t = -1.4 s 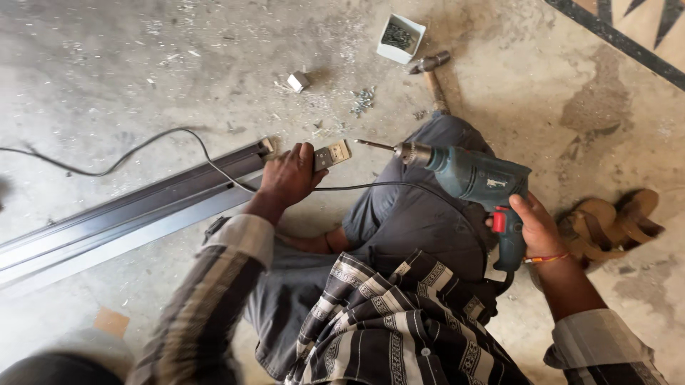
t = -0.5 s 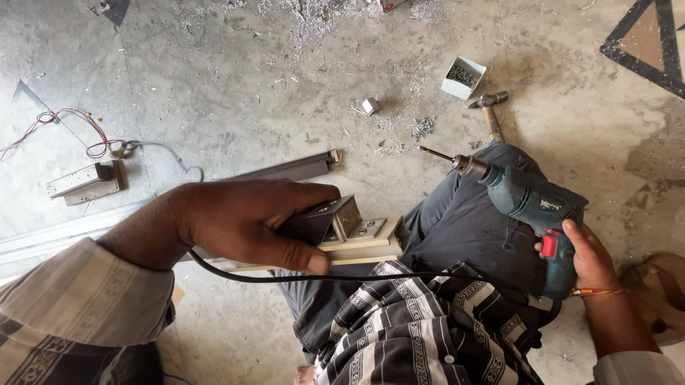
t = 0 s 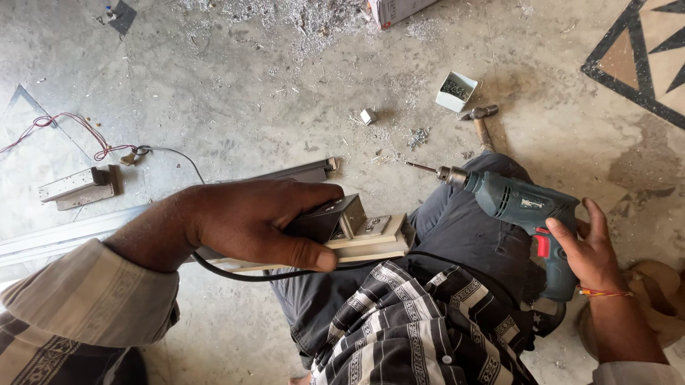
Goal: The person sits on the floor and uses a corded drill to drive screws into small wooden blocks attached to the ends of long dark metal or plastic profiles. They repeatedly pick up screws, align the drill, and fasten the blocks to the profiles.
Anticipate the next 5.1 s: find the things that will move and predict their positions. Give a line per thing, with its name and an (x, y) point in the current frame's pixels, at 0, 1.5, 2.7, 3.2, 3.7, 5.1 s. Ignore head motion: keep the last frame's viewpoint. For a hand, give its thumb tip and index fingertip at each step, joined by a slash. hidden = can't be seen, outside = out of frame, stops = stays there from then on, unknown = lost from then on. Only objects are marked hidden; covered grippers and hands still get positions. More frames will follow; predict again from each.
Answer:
teal corded drill: (519, 203) (539, 210) stops
long dark metal profile with end block: (219, 257) (243, 278) (225, 290) (202, 292) (194, 298) (227, 291)
black power cord: (280, 276) (234, 192) stops
left hand: (330, 264)/(325, 240) (416, 306)/(384, 238) (416, 297)/(388, 231) (416, 295)/(382, 231) (422, 296)/(372, 238) (444, 295)/(390, 240)
right hand: (554, 222)/(578, 199) (435, 284)/(436, 236) (434, 268)/(437, 224) (437, 260)/(437, 217) (446, 264)/(442, 220) (456, 277)/(457, 239)

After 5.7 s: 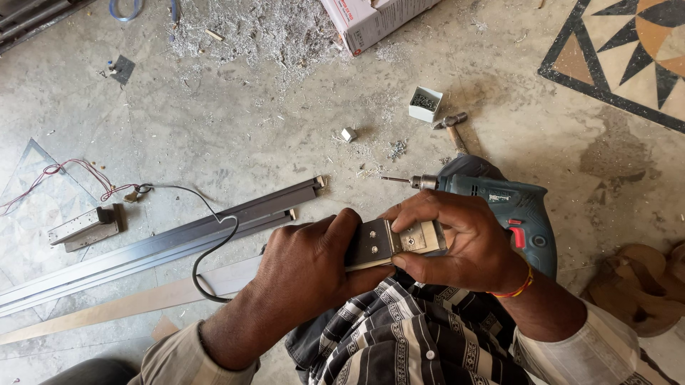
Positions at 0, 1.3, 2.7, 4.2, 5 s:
long dark metal profile with end block: (203, 284) (216, 267) (220, 268) (262, 233) (258, 232)
left hand: (392, 272)/(350, 239) (379, 237)/(355, 217) (384, 251)/(358, 232) (365, 198)/(362, 197) (365, 201)/(364, 197)
right hand: (402, 264)/(398, 231) (397, 239)/(396, 212) (402, 253)/(402, 226) (383, 219)/(380, 194) (372, 191)/(370, 187)

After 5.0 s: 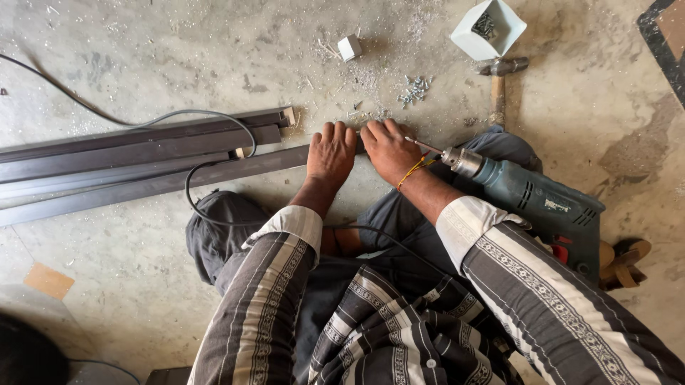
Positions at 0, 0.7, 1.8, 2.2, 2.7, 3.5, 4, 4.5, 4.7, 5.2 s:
long dark metal profile with end block: (187, 180) (189, 179) (195, 177) (205, 175) (202, 176) (200, 175) (190, 178) (209, 175) stops
small metal screw: hidden hidden hidden hidden hidden hidden hidden (405, 109) (406, 119) (401, 140)
left hand: (349, 143)/(348, 137) (339, 163)/(322, 139) (339, 159)/(326, 140) (338, 157)/(328, 139) (340, 157)/(328, 137) (337, 157)/(329, 134) (337, 153)/(332, 128) (340, 160)/(331, 135) stops
right hand: (368, 140)/(367, 133) (368, 150)/(364, 136) (363, 137)/(358, 125) (398, 72)/(403, 68) (395, 81)/(405, 74) (314, 97)/(306, 85) (299, 100)/(299, 95) (409, 109)/(408, 105) (412, 120)/(409, 111) (405, 139)/(412, 137)

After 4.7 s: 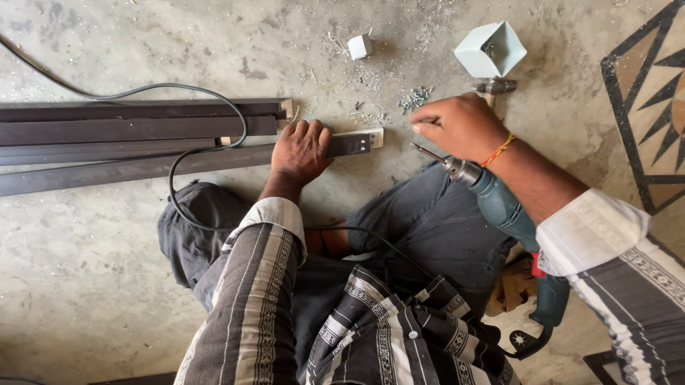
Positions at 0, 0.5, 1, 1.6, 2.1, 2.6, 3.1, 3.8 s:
teal corded drill: (507, 210) (507, 210) (507, 210) (518, 211) (611, 246) (480, 206) (461, 201) (444, 204)
long dark metal profile with end block: (193, 164) (198, 175) (195, 176) (191, 188) (193, 189) (155, 183) stops
small metal screw: (412, 126) (403, 146) (409, 142) (409, 129) (426, 97) (367, 145) stops
right hand: (416, 128)/(414, 119) (405, 145)/(411, 144) (426, 155)/(441, 120) (562, 230)/(519, 222) (660, 294)/(602, 239) (507, 249)/(517, 181) (490, 246)/(505, 171) (476, 247)/(486, 165)

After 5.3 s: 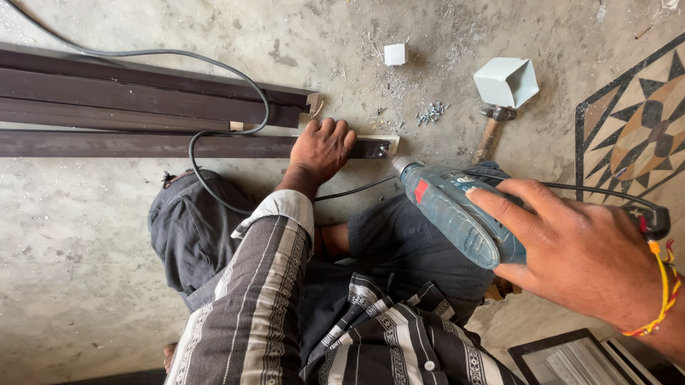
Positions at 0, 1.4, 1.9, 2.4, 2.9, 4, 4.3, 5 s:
teal corded drill: (458, 214) (534, 262) (495, 264) (499, 260) (489, 280) (490, 295) (485, 287) (499, 267)
long dark metal profile with end block: (199, 145) (184, 145) (158, 141) (158, 141) (158, 141) (158, 141) (158, 141) (180, 144)
small metal screw: hidden hidden hidden hidden (381, 164) (389, 158) (403, 159) (393, 160)
left hand: (341, 146)/(341, 138) (369, 163)/(355, 127) (386, 112)/(383, 110) (403, 145)/(400, 144) (400, 185)/(403, 181) (407, 186)/(411, 189) (406, 188)/(403, 195) (310, 143)/(312, 131)
right hand: (506, 277)/(476, 192) (544, 301)/(533, 269) (503, 298)/(497, 276) (504, 294)/(496, 271) (494, 314)/(489, 290) (490, 331)/(486, 310) (478, 321)/(477, 303) (503, 310)/(516, 266)

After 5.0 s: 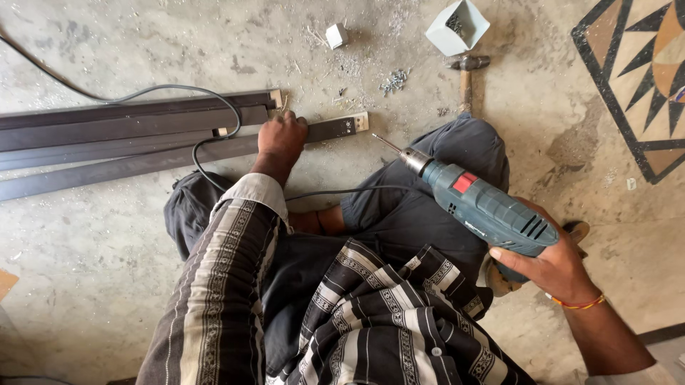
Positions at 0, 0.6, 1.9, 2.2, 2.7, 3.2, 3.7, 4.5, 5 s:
teal corded drill: (484, 209) (468, 198) (424, 171) (395, 177) (392, 168) (379, 165) (538, 193) (539, 185) (534, 178)
long dark metal profile with end block: (184, 156) (188, 158) (192, 156) (191, 156) (199, 154) (198, 155) (173, 157) (127, 167) (127, 167)
black power cord: (310, 194) (310, 194) (310, 194) (310, 194) (310, 194) (310, 194) (310, 194) (292, 175) (322, 64)
small metal screw: (375, 135) (367, 138) (353, 132) (350, 130) (351, 130) (348, 126) (348, 126) (348, 126) hidden
left hand: (295, 137)/(296, 127) (303, 157)/(300, 128) (319, 150)/(306, 126) (320, 142)/(308, 127) (319, 141)/(311, 132) (318, 141)/(312, 132) (321, 152)/(308, 128) (253, 138)/(235, 158) (353, 105)/(351, 80)
right hand: (496, 253)/(505, 204) (482, 240)/(494, 185) (443, 215)/(446, 148) (435, 226)/(405, 148) (449, 219)/(397, 143) (437, 210)/(369, 143) (567, 225)/(544, 198) (562, 196)/(524, 186) (541, 185)/(553, 178)

